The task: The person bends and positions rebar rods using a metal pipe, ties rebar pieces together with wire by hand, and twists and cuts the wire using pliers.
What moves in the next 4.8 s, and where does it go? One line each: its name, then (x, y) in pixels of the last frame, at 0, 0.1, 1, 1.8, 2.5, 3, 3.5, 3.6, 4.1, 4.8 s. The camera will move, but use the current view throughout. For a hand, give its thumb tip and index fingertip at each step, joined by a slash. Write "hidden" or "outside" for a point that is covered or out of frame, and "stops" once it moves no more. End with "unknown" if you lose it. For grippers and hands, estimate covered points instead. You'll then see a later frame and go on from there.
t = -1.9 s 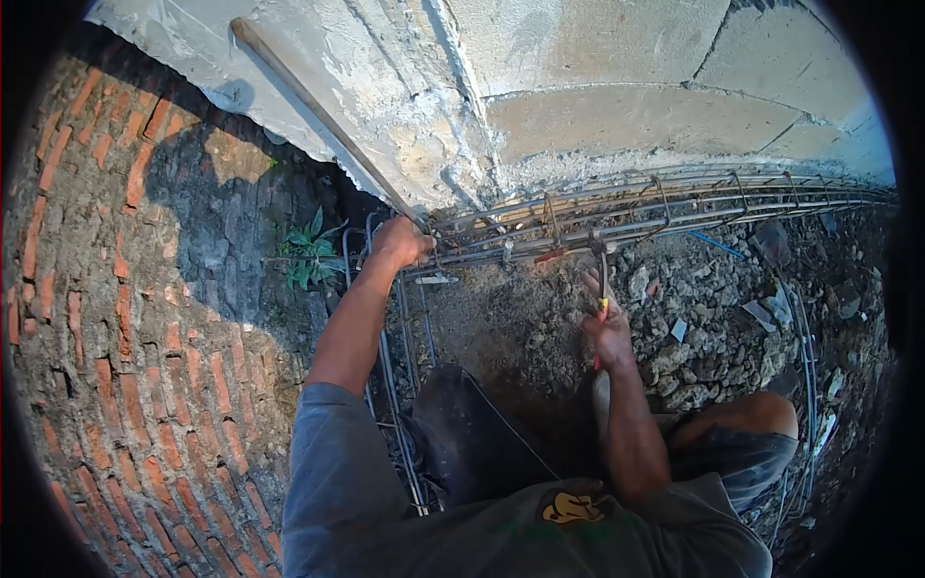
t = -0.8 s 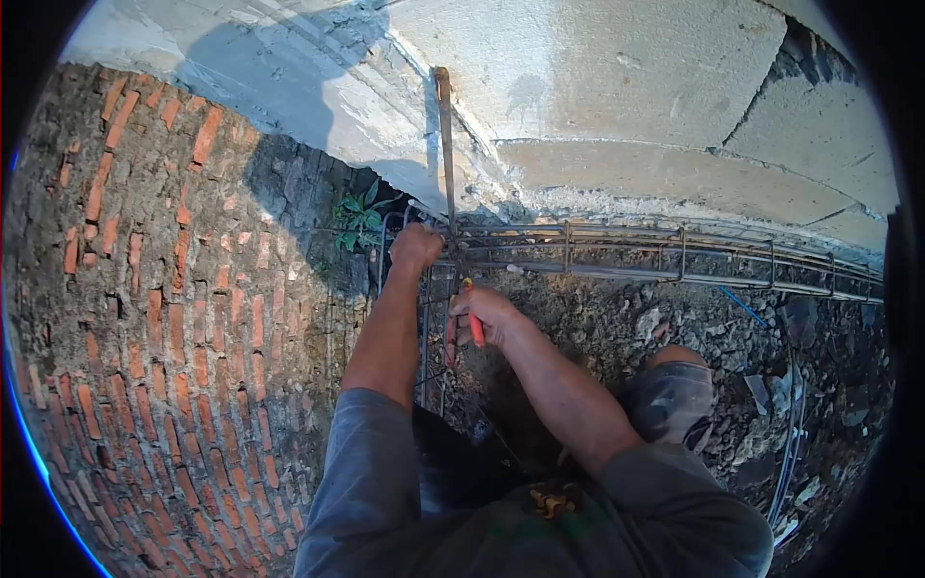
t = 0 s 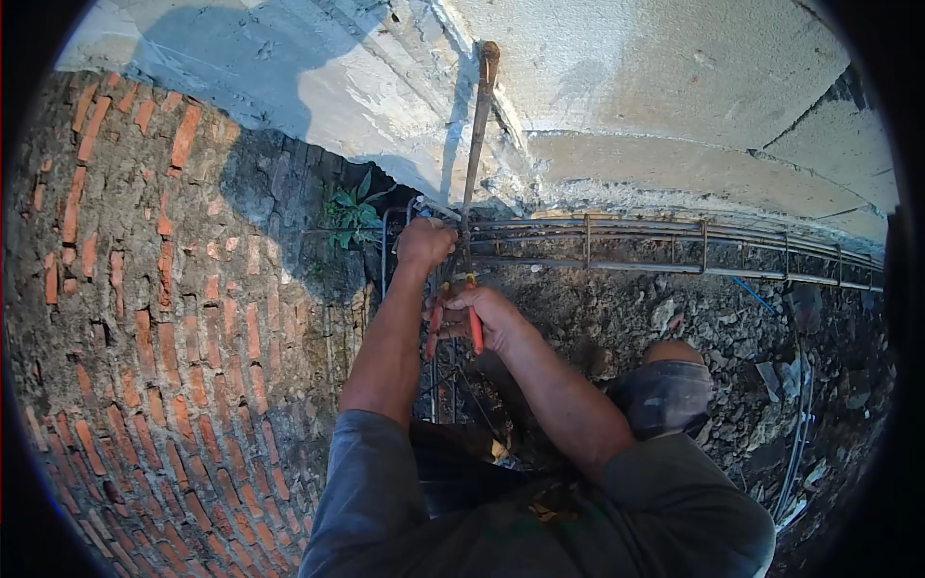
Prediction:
red-handled pliers: (458, 298) (457, 298) (460, 280) (482, 287) (485, 280) (487, 283) (503, 281) (506, 280) (495, 279) (479, 277)
long rusty metal bar: (478, 133) (478, 133) (478, 133) (478, 133) (475, 158) (475, 158) (444, 151) (423, 158) (410, 145) (302, 189)
thin tie wire: (480, 405) (480, 405) (491, 368) (529, 397) (547, 415) (544, 418) hidden hidden hidden (555, 398)
left hand: (452, 236)/(449, 238) (451, 237)/(448, 238) (467, 239)/(469, 263) (474, 247)/(452, 244) (475, 183)/(471, 176) (507, 142)/(497, 152) (463, 104)/(477, 141) (434, 108)/(460, 139) (405, 86)/(432, 122) (256, 135)/(294, 149)
right hand: (452, 301)/(443, 295) (449, 301)/(439, 296) (473, 250)/(443, 277) (470, 320)/(478, 322) (507, 320)/(508, 319) (501, 317)/(507, 307) (488, 311)/(498, 298) (510, 304)/(518, 301) (495, 312)/(504, 307) (492, 313)/(497, 314)

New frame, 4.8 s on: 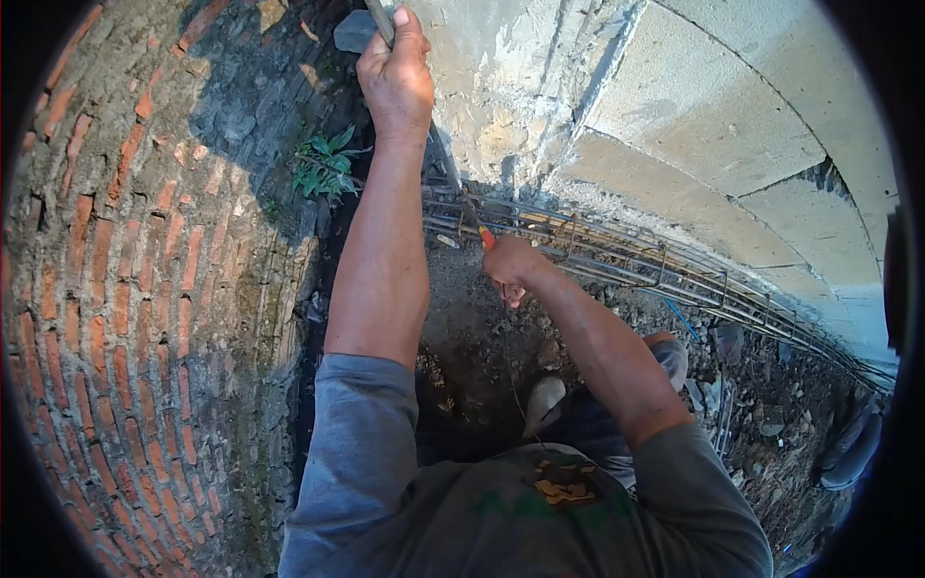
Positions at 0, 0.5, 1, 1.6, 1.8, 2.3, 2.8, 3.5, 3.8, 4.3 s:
red-handled pliers: (487, 238) (484, 245) (484, 238) (505, 241) (498, 223) (501, 240) (503, 216) (525, 213) (516, 220) (530, 205)
thin tie wire: (512, 376) (556, 326) (564, 312) (607, 297) (652, 330) hidden hidden hidden hidden hidden
left hand: (407, 12)/(421, 46) (424, 24)/(418, 52) (452, 234)/(484, 244) (483, 196)/(503, 214) (468, 205)/(499, 218) (488, 202)/(499, 210) (484, 198)/(509, 202) (495, 196)/(510, 200) (491, 198)/(511, 200) (513, 186)/(530, 199)
right hand: (494, 273)/(494, 277) (492, 245)/(474, 247) (500, 218)/(481, 230) (503, 267)/(516, 267) (506, 260)/(510, 267) (506, 264)/(532, 261) (506, 216)/(521, 241) (550, 226)/(562, 217) (524, 238)/(541, 249) (554, 223)/(552, 178)

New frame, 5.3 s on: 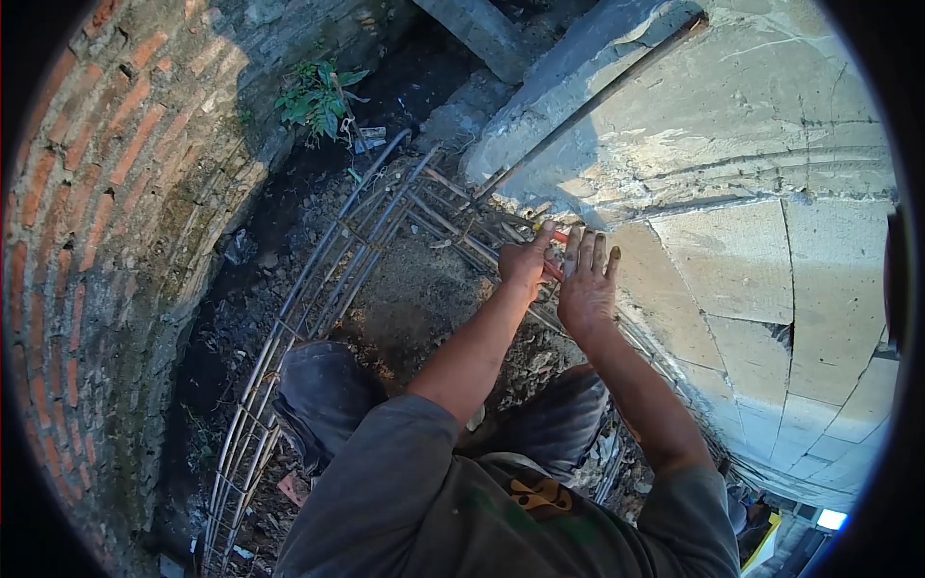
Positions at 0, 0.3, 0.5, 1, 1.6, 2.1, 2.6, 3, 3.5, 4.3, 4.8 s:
red-handled pliers: (554, 246) (545, 257) (546, 257) (551, 252) (550, 255) (547, 249) (539, 254) (534, 254) (532, 253) (501, 274) (483, 327)
left hand: (551, 224)/(548, 249) (537, 234)/(538, 245) (532, 231)/(537, 241) (542, 225)/(548, 239) (535, 230)/(538, 240) (537, 221)/(543, 231) (519, 234)/(524, 236) (512, 228)/(521, 239) (520, 228)/(526, 233) (483, 243)/(493, 250) (486, 297)/(484, 301)
right hand: (563, 282)/(578, 232) (560, 284)/(573, 264) (559, 277)/(567, 275) (558, 296)/(581, 258) (560, 273)/(572, 275) (573, 278)/(583, 249) (552, 281)/(568, 283) (555, 280)/(558, 291) (548, 286)/(567, 269) (522, 304)/(520, 300) (513, 329)/(503, 334)

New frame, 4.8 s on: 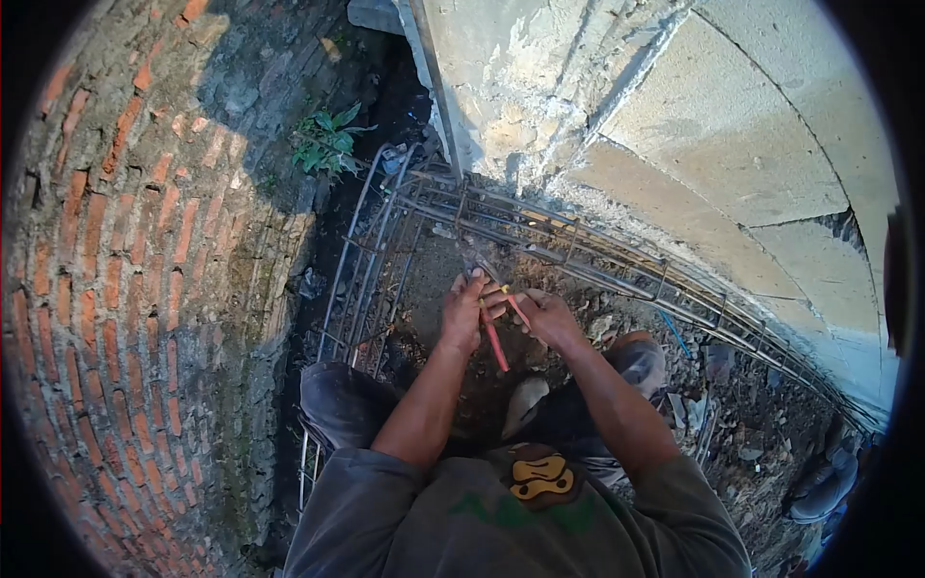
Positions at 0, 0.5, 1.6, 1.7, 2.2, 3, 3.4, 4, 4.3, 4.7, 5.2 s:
red-handled pliers: (493, 302) (499, 309) (521, 286) stops
thin tie wire: hidden (528, 313) (541, 434) (518, 408) (505, 390) (490, 340) (420, 361) (424, 368) (448, 359) (448, 360) (454, 339)
left hand: (479, 271)/(484, 276) (486, 302)/(493, 311) (559, 312)/(569, 307) (555, 308)/(561, 304) (510, 291)/(512, 288) (458, 303)/(468, 298) (400, 306)/(417, 294) (410, 313)/(421, 312) (417, 290)/(427, 288) (439, 308)/(448, 303) (429, 320)/(434, 303)
right hand: (518, 297)/(516, 305) (569, 321)/(568, 314) (579, 467)/(579, 463) (616, 469)/(615, 462) (647, 441)/(645, 439) (508, 376)/(504, 365) (442, 374)/(444, 363) (450, 387)/(454, 381) (459, 385)/(461, 379) (474, 378)/(476, 368) (472, 363)/(483, 347)

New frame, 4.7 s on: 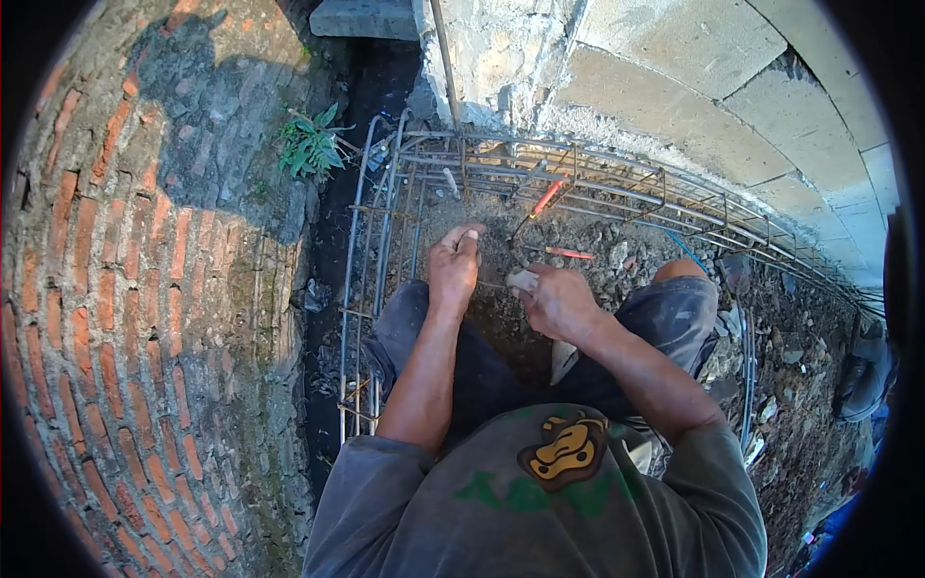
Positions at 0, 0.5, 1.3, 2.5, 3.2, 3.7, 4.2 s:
thin tie wire: (493, 283) (494, 256) (493, 303) (485, 313) (477, 290) (483, 217) (477, 184)
left hand: (470, 231)/(478, 227) (467, 235)/(465, 227) (467, 254)/(486, 264) (415, 242)/(430, 249) (424, 225)/(443, 236) (441, 199)/(439, 184) (458, 166)/(446, 144)
right hand: (525, 292)/(525, 283) (519, 279)/(525, 262) (501, 316)/(500, 319) (521, 327)/(520, 320) (489, 290)/(490, 290) (519, 227)/(518, 225) (501, 197)/(499, 192)

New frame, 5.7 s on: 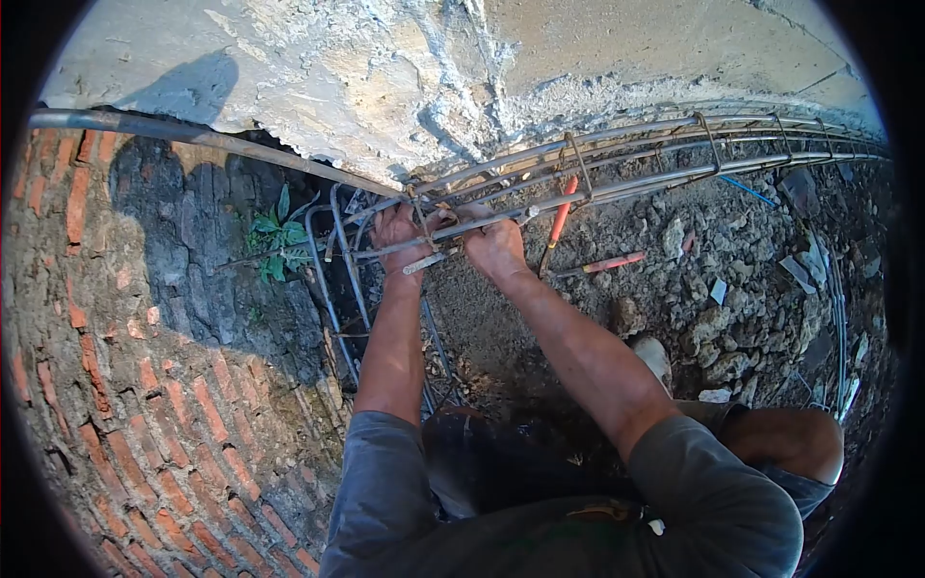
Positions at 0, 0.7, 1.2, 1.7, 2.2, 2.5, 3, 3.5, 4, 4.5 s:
left hand: (443, 216)/(410, 200) (439, 213)/(410, 195) (455, 214)/(413, 192) (421, 222)/(404, 220) (419, 226)/(412, 221) (427, 227)/(424, 222) (433, 222)/(429, 218) stops
right hand: (463, 223)/(460, 215) (452, 211)/(452, 221) (472, 238)/(464, 209) (479, 236)/(472, 218) (474, 230)/(471, 211) (465, 244)/(460, 226) (469, 239)/(465, 229) (464, 251)/(467, 249) (461, 252)/(452, 237) (479, 255)/(479, 250)

